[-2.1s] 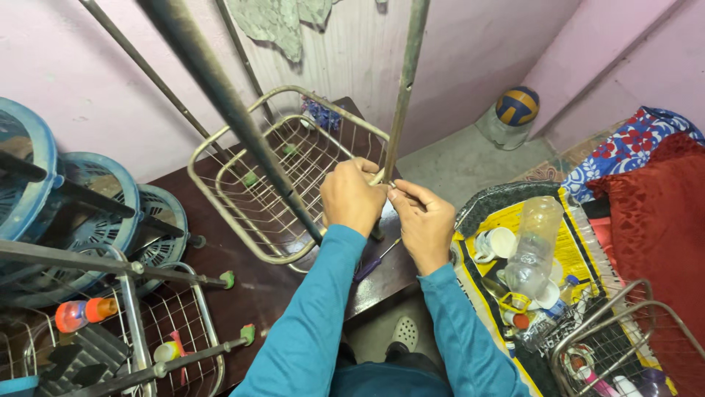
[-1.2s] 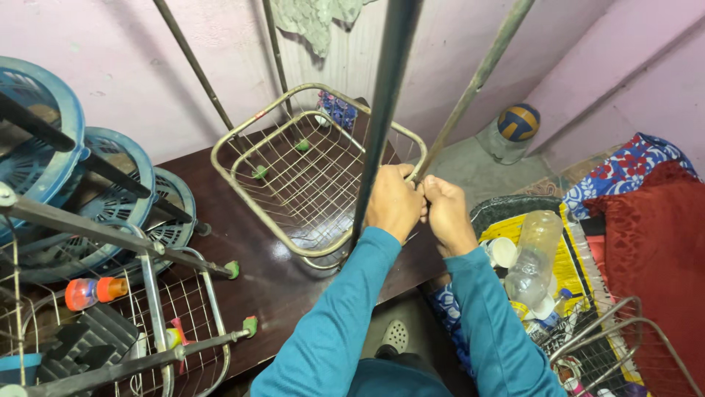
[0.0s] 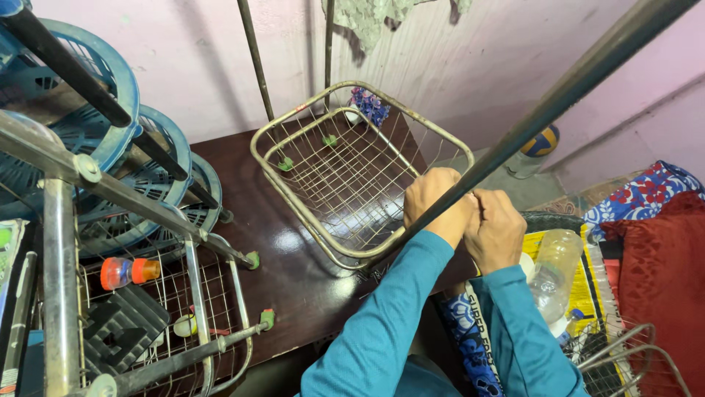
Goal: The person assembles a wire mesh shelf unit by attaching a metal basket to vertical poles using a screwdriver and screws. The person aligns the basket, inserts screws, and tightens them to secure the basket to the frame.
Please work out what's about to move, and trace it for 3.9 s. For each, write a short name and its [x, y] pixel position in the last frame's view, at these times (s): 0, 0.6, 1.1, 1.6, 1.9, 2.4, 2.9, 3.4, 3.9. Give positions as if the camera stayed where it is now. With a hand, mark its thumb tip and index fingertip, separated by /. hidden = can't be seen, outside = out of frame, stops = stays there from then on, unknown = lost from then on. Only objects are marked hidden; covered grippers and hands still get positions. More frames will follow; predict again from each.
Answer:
metal wire basket: [358, 169] [354, 163] [355, 158] [348, 138] [347, 140] [347, 141] [354, 158] [345, 141] [349, 140]
four-pole metal rack frame: [347, 187] [345, 183] [341, 183] [341, 184] [337, 183] [337, 179] stops
left hand: [472, 192]/[461, 191] [444, 225]/[442, 212] [335, 211]/[298, 184] [333, 211]/[299, 173] [335, 208]/[299, 171] [336, 208]/[305, 173] [333, 208]/[309, 185] [328, 204]/[302, 171] [330, 202]/[305, 170]
right hand: [472, 199]/[473, 195] [467, 185]/[460, 198] [465, 184]/[467, 183] [473, 189]/[469, 200] [475, 193]/[474, 193] [472, 184]/[467, 188] [471, 186]/[476, 184] [475, 179]/[467, 195] [481, 176]/[478, 194]

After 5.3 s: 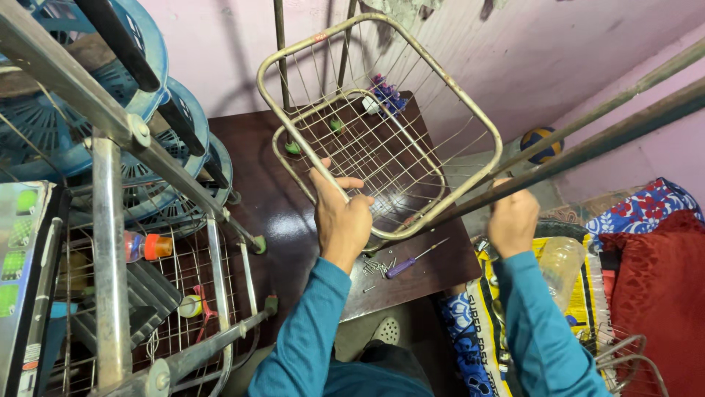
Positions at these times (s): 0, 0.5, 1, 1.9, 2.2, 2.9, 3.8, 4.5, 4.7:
metal wire basket: [378, 132] [381, 125] [379, 145] [374, 190] [383, 184] [385, 177] [388, 177] stops
four-pole metal rack frame: [358, 170] [361, 170] [360, 175] [356, 207] [358, 203] stops
small metal screw: hidden hidden hidden [487, 136] [487, 124] [491, 115] [488, 113] hidden hidden
left hand: [358, 201]/[327, 162] [423, 164]/[422, 141] [482, 172]/[489, 159] [459, 132]/[450, 113] [437, 106]/[417, 86] [432, 82]/[411, 86] stops
right hand: [504, 180]/[496, 192] [504, 180]/[498, 183] [480, 180]/[484, 169] [494, 152]/[489, 141] [488, 147]/[494, 124] [479, 142]/[480, 117] [493, 112]/[490, 116] [496, 103]/[493, 118] [496, 105]/[499, 119]

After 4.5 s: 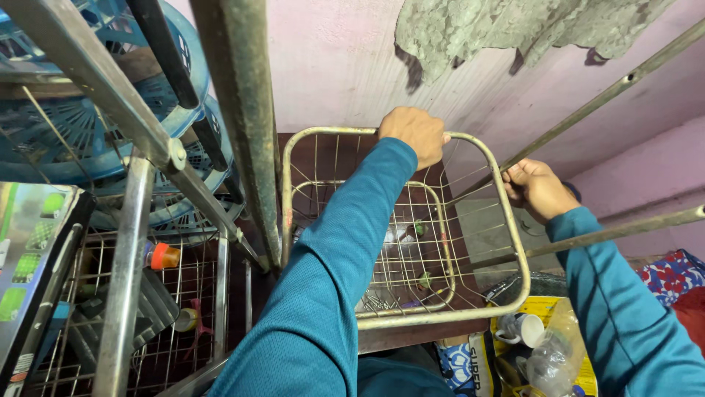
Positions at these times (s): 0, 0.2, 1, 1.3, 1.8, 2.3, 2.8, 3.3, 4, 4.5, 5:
metal wire basket: [399, 228] [399, 229] [396, 227] [397, 228] [391, 227] [389, 223] [393, 231] [386, 230] [373, 204] [376, 208] [378, 207]
four-pole metal rack frame: [369, 247] [369, 247] [366, 245] [368, 245] [364, 243] [366, 241] [375, 249] [369, 250] [364, 217] stops
left hand: [448, 139]/[425, 142] [447, 139]/[423, 141] [446, 137]/[422, 141] [446, 138]/[422, 140] [444, 136]/[422, 140] [511, 193]/[474, 157] [508, 200]/[470, 159] [503, 196]/[470, 160] [495, 191]/[493, 165] [497, 200]/[492, 186] [498, 198]/[496, 172]
right hand: [509, 164]/[505, 179] [509, 166]/[510, 180] [506, 169]/[508, 178] [512, 168]/[506, 175] [506, 168]/[507, 182] [505, 168]/[500, 177] [505, 164]/[495, 170] [500, 163]/[494, 178] [504, 175]/[503, 174] [503, 179]/[497, 194] [505, 181]/[505, 178]

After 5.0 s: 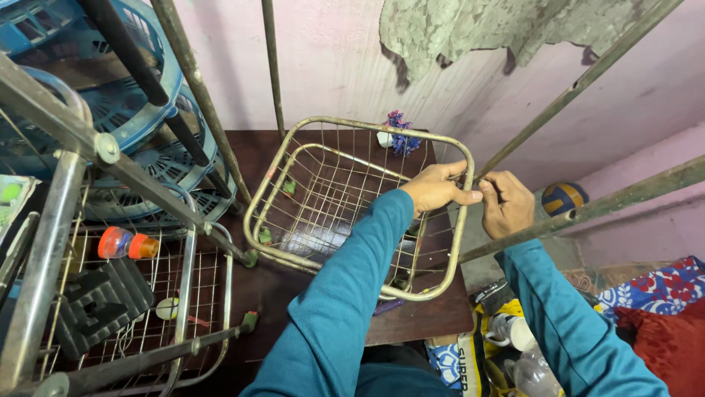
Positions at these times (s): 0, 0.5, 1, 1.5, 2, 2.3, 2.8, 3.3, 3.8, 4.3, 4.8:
metal wire basket: [358, 206] [358, 210] [364, 209] [360, 187] [367, 174] [369, 170] [370, 166] [372, 166] [372, 163] stops
four-pole metal rack frame: [342, 218] [340, 220] [347, 221] [345, 217] [353, 201] [354, 199] [352, 197] [355, 199] [358, 197] stops
left hand: [477, 198]/[479, 172] [464, 203]/[450, 167] [311, 247]/[297, 232] [301, 215]/[280, 197] [368, 219]/[307, 207] [349, 222]/[301, 188] [345, 216]/[300, 178] stops
right hand: [483, 181]/[483, 178] [484, 183]/[487, 184] [485, 188]/[488, 189] [488, 195]/[490, 198] [490, 209]/[491, 211] [494, 212]/[488, 224] [489, 217]/[486, 218] [487, 219]/[482, 221] [484, 213]/[475, 214] [492, 215]/[493, 212] [494, 219]/[494, 211]

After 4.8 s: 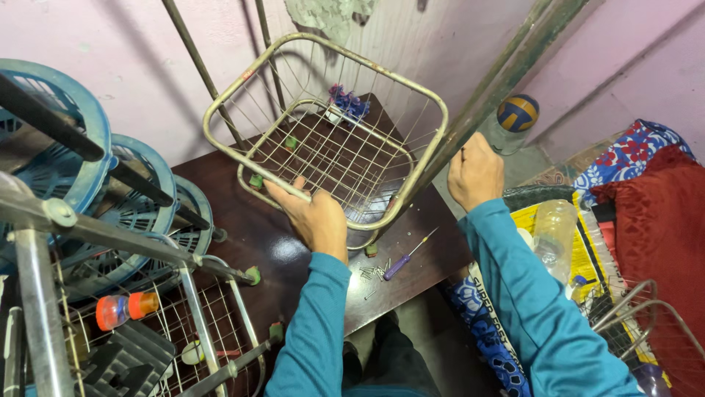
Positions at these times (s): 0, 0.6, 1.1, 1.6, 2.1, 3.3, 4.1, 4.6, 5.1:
left hand: [318, 196]/[262, 177] [320, 195]/[267, 177] [325, 197]/[270, 170] [322, 195]/[265, 175] [321, 197]/[265, 176] [416, 150]/[409, 133] [435, 152]/[444, 135] [436, 149]/[424, 126] [395, 173]/[387, 147]
right hand: [459, 148]/[456, 141] [453, 144]/[452, 139] [464, 130]/[460, 152] [456, 135]/[446, 141] [455, 138]/[451, 133] [453, 138]/[451, 155] [452, 145]/[453, 155] [420, 201]/[425, 214] [360, 283]/[366, 279]

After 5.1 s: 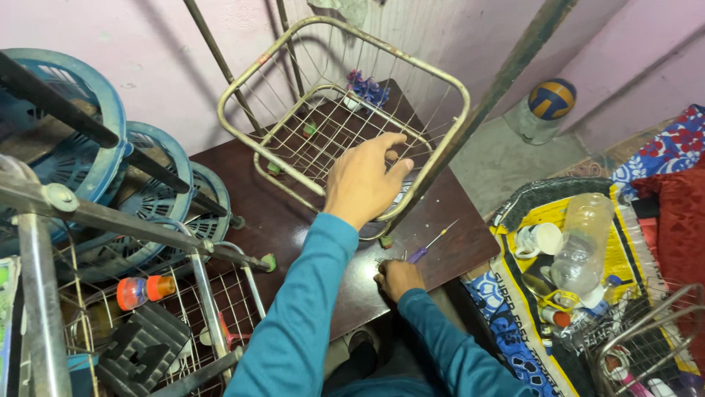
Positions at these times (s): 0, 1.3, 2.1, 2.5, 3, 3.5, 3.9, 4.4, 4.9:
left hand: [408, 167]/[401, 140] [457, 153]/[459, 148] [449, 124]/[451, 122] [453, 127]/[455, 125] [449, 127]/[456, 125] [457, 118]/[459, 113] [455, 128]/[460, 109] [451, 120]/[463, 117] [450, 117]/[453, 122]
right hand: [378, 278]/[384, 274] [464, 156]/[455, 159] [474, 144]/[477, 136] stops

